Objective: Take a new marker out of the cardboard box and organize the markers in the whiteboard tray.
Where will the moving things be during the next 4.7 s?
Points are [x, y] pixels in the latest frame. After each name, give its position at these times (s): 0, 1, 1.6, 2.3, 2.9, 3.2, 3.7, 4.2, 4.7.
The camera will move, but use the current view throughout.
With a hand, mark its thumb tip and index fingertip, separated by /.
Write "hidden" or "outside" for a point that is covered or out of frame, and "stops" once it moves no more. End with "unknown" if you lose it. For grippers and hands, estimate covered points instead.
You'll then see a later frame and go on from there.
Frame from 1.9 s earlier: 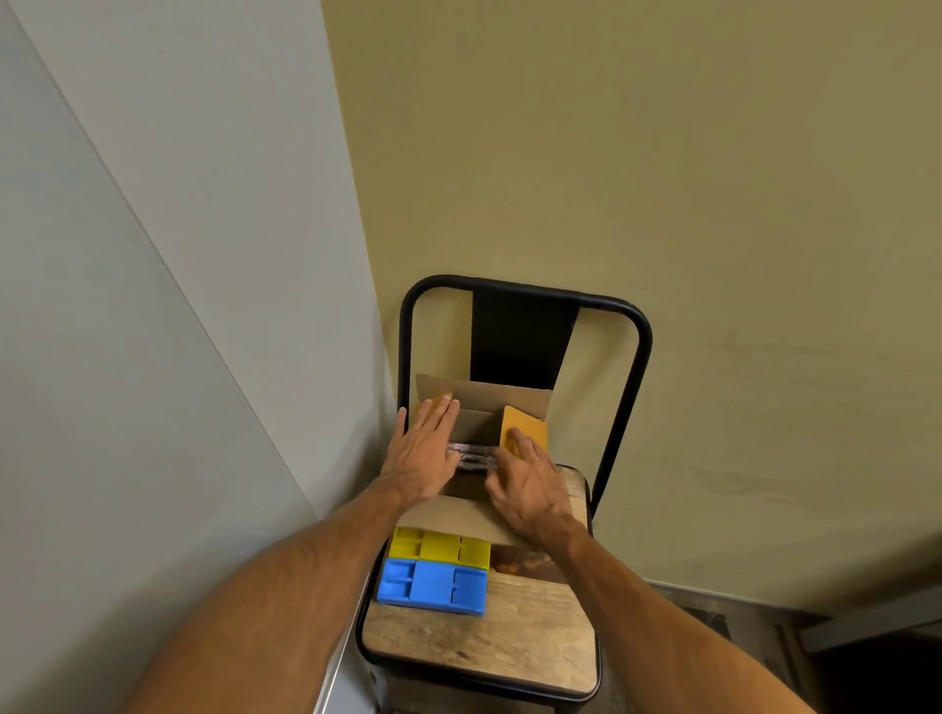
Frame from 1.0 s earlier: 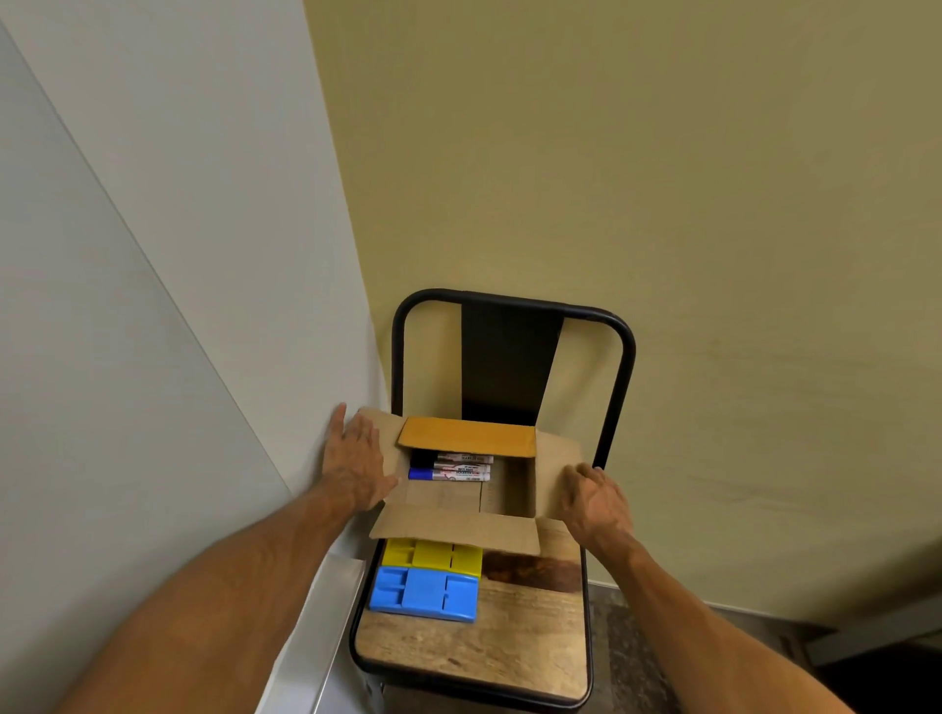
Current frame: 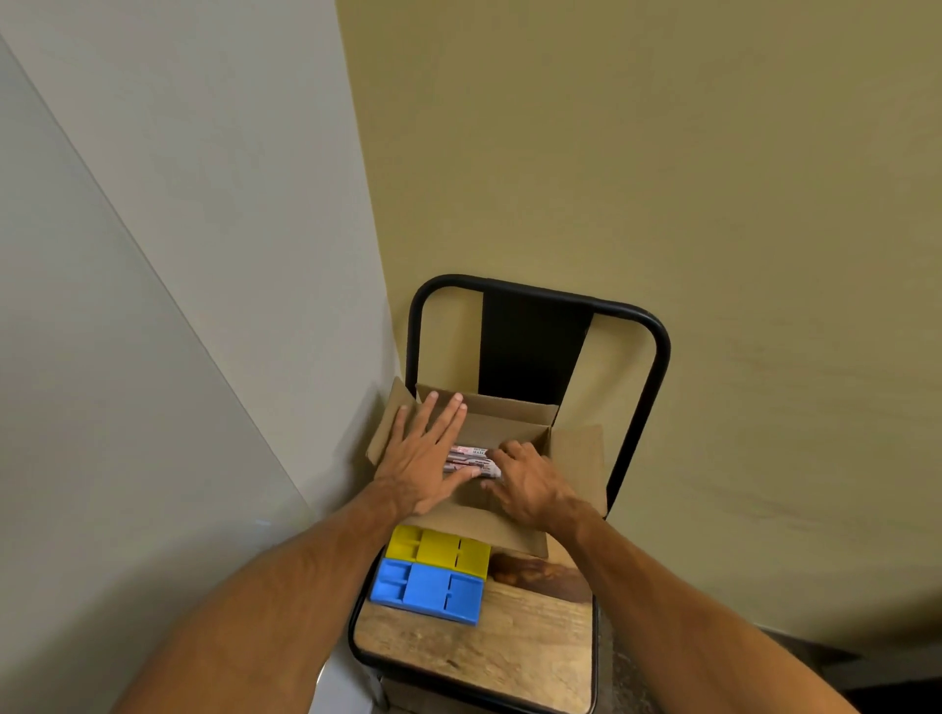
bunch of three markers (two black, one blue): [467, 461] [454, 463] [454, 470] [455, 490] outside outside outside hidden hidden
left hand: [482, 467]/[461, 401] [475, 476]/[450, 405] [473, 476]/[441, 413] [427, 528]/[401, 446] [355, 653]/[341, 588] outside/[269, 686] outside outside outside
right hand: [482, 478]/[489, 448] [473, 488]/[461, 447] [476, 488]/[466, 451] [488, 490]/[466, 459] [413, 628]/[359, 585] outside/[349, 584] outside outside outside

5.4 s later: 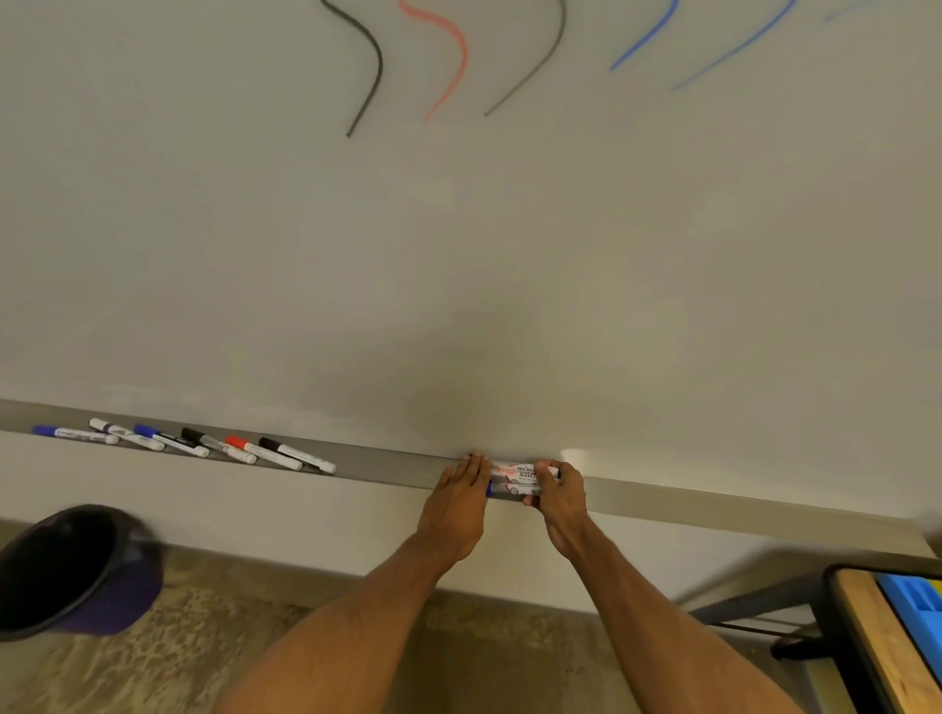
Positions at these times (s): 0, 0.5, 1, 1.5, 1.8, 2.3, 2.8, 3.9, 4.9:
bunch of three markers (two black, one blue): [511, 480] [499, 478] [502, 482] [501, 482] [494, 482] stops
black-capped white marker: [297, 455] [297, 455] [297, 455] [297, 455] [297, 455] [297, 455] [297, 455] [291, 451] [192, 469]
red-capped marker: [263, 452] [263, 452] [263, 452] [263, 452] [263, 452] [263, 452] [263, 452] [263, 452] [242, 444]
left hand: [480, 492]/[482, 446] [470, 498]/[471, 450] [472, 498]/[468, 450] [477, 499]/[467, 454] [468, 494]/[461, 451] [424, 482]/[405, 439] [328, 481]/[300, 439] [259, 471]/[247, 435] [161, 455]/[173, 453]
right hand: [539, 466]/[538, 468] [528, 461]/[536, 468] [531, 490]/[546, 471] [533, 495]/[536, 481] [520, 485]/[535, 469] [435, 486]/[463, 442] [339, 478]/[362, 426] [318, 468]/[307, 444] [232, 454]/[239, 444]

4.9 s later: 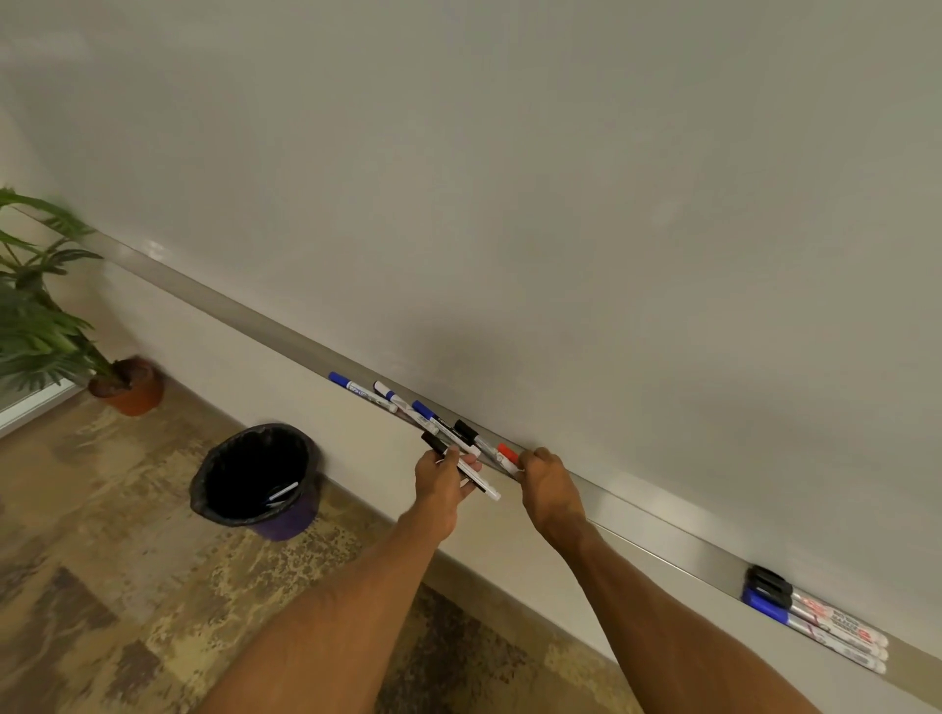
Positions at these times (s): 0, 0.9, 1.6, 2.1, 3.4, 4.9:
black-capped white marker: [461, 465] [465, 455] [473, 466] [490, 455] [715, 569] [901, 675]
black-capped gray marker: [481, 446] [467, 441] [479, 459] [496, 448] [717, 554] [903, 663]
red-capped marker: [514, 458] [503, 460] [522, 460] [504, 439] [735, 547] [915, 653]
left hand: [457, 450]/[458, 447] [467, 443]/[465, 437] [475, 459]/[474, 453] [511, 451]/[502, 440] [785, 586]/[752, 567] outside
right hand: [517, 472]/[518, 459] [494, 462]/[491, 461] [543, 471]/[539, 473] [533, 454]/[522, 458] [814, 595]/[803, 582] outside

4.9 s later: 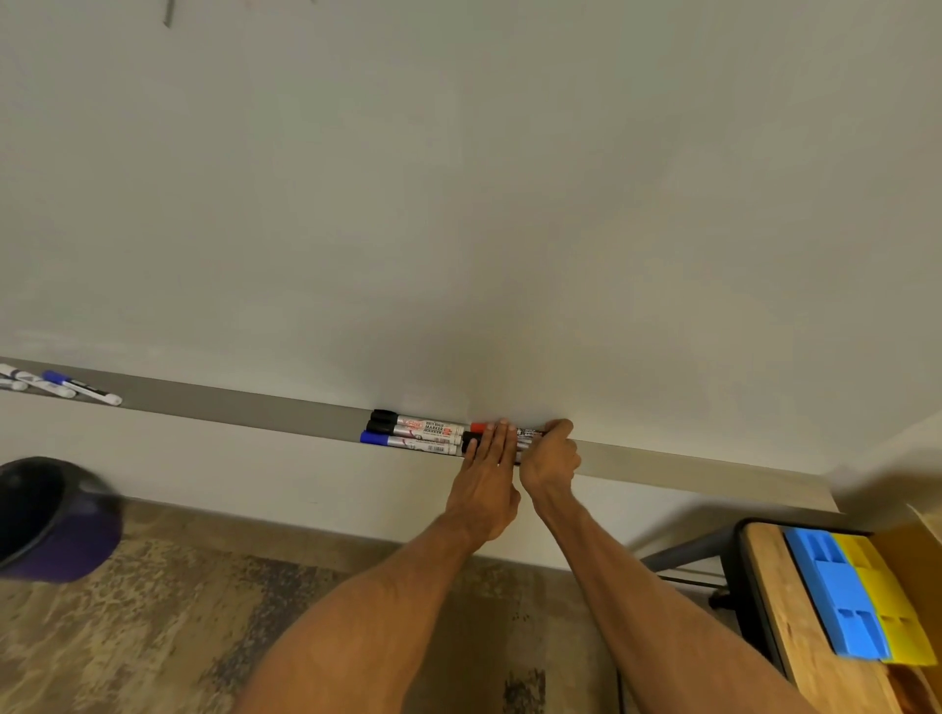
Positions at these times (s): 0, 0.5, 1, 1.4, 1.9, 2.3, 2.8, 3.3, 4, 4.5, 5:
black-capped white marker: [500, 452] [512, 458] [509, 459] [520, 457] stops
black-capped gray marker: [503, 443] [515, 447] [512, 448] [522, 447] stops
blue-capped marker with black label: [82, 387] [82, 387] [82, 387] [82, 387] [82, 387] [82, 387] [82, 387] [93, 386] [8, 408] outside outside
white marker with blue band: [35, 381] [35, 381] [35, 381] [35, 381] [35, 381] [35, 381] [35, 381] [35, 381] [36, 379] [59, 381] outside
left hand: [517, 477]/[510, 422] [513, 478]/[504, 425] [502, 468]/[493, 419] [434, 438]/[420, 398] [269, 418]/[248, 378] [120, 402]/[112, 370] [44, 400]/[25, 376] outside/[2, 383] outside outside outside
right hand: [546, 438]/[550, 428] [546, 454]/[548, 434] [541, 445]/[553, 427] [435, 438]/[450, 415] [265, 421]/[292, 381] [124, 401]/[161, 361] [70, 397]/[90, 369] [94, 395]/[108, 389] [28, 374]/[46, 378] [67, 385]/[74, 387] outside

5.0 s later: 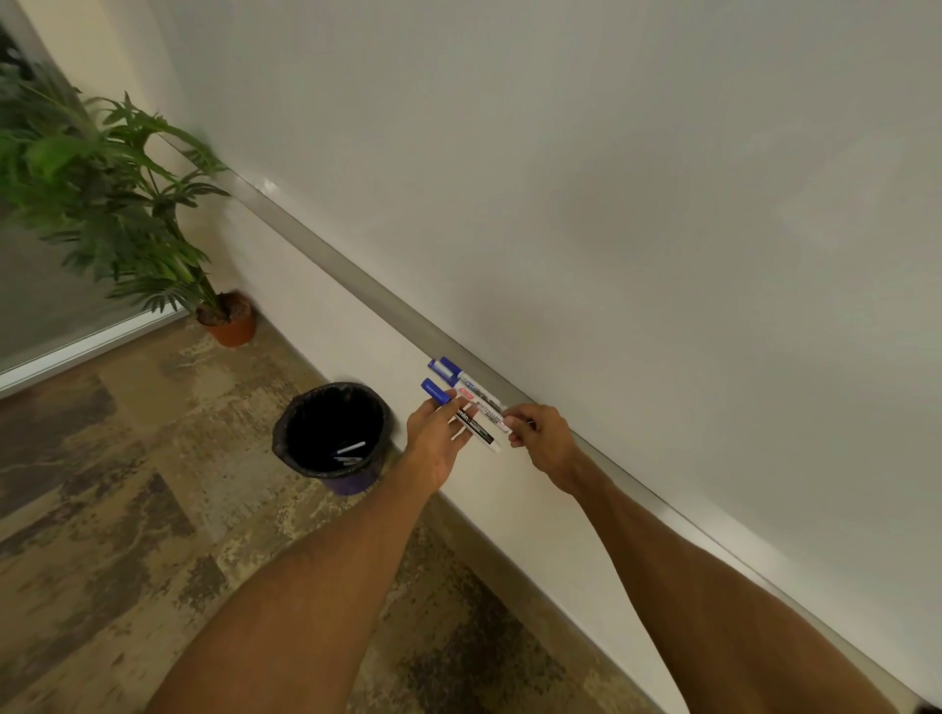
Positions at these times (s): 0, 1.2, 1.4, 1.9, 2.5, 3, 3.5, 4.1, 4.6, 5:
blue-capped marker with black label: [461, 415] [440, 416] [451, 419] [498, 437] [656, 521] outside outside outside outside outside
white marker with blue band: [471, 396] [445, 407] [455, 411] [504, 431] [658, 507] outside outside outside outside outside
blue-capped white marker: [474, 384] [477, 384] [474, 388] [512, 416] [673, 497] outside outside outside outside outside
left hand: [460, 402]/[461, 397] [440, 405]/[438, 397] [458, 406]/[453, 404] [514, 425]/[503, 419] [696, 526]/[674, 510] outside outside outside outside outside
right hand: [510, 415]/[500, 418] [507, 411]/[508, 410] [509, 419]/[506, 417] [551, 459]/[550, 452] [779, 563]/[735, 560] outside outside outside outside outside

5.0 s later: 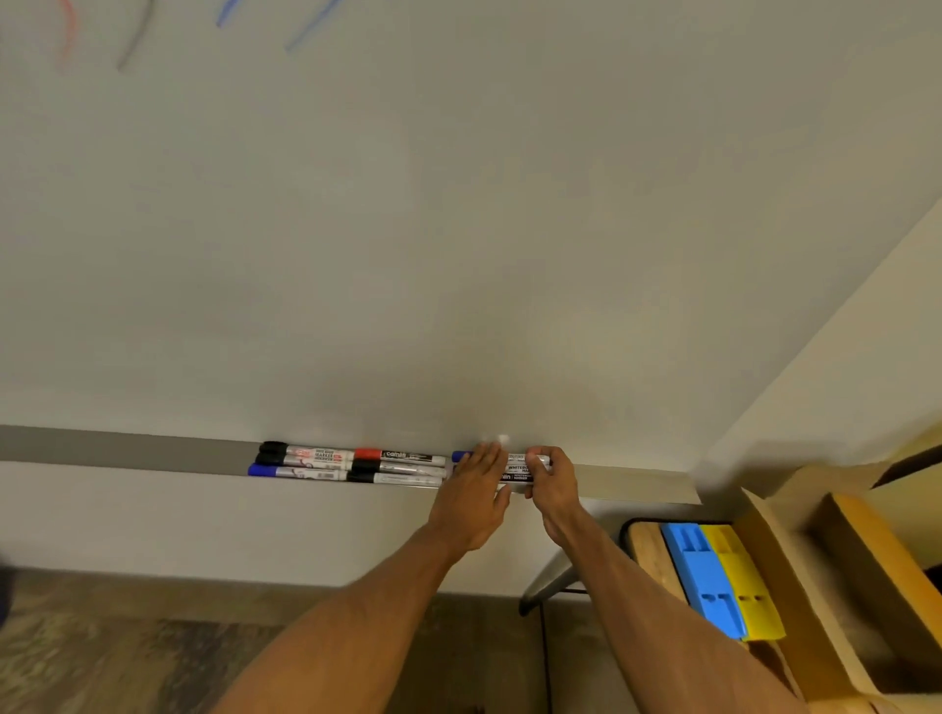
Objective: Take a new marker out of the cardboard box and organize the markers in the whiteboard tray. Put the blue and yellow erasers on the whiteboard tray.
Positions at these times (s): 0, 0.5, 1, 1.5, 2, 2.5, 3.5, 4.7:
blue-capped marker with black label: [514, 477] [503, 488] [496, 487] [495, 486] [473, 483] stops
white marker with blue band: [515, 468] [505, 476] [499, 477] [498, 476] [478, 473] stops
blue-capped white marker: [509, 459] [503, 463] [497, 465] [496, 464] [482, 464] stops
left hand: [510, 481]/[504, 440] [504, 489]/[503, 448] [495, 492]/[495, 452] [499, 495]/[495, 455] [560, 493]/[553, 451] [672, 523]/[673, 483] [680, 578]/[709, 543] [656, 573]/[701, 542]
right hand: [534, 457]/[528, 455] [528, 455]/[532, 455] [526, 480]/[540, 456] [526, 486]/[538, 459] [570, 493]/[598, 471] [670, 526]/[713, 512] [675, 608]/[734, 587] [684, 615]/[740, 580]

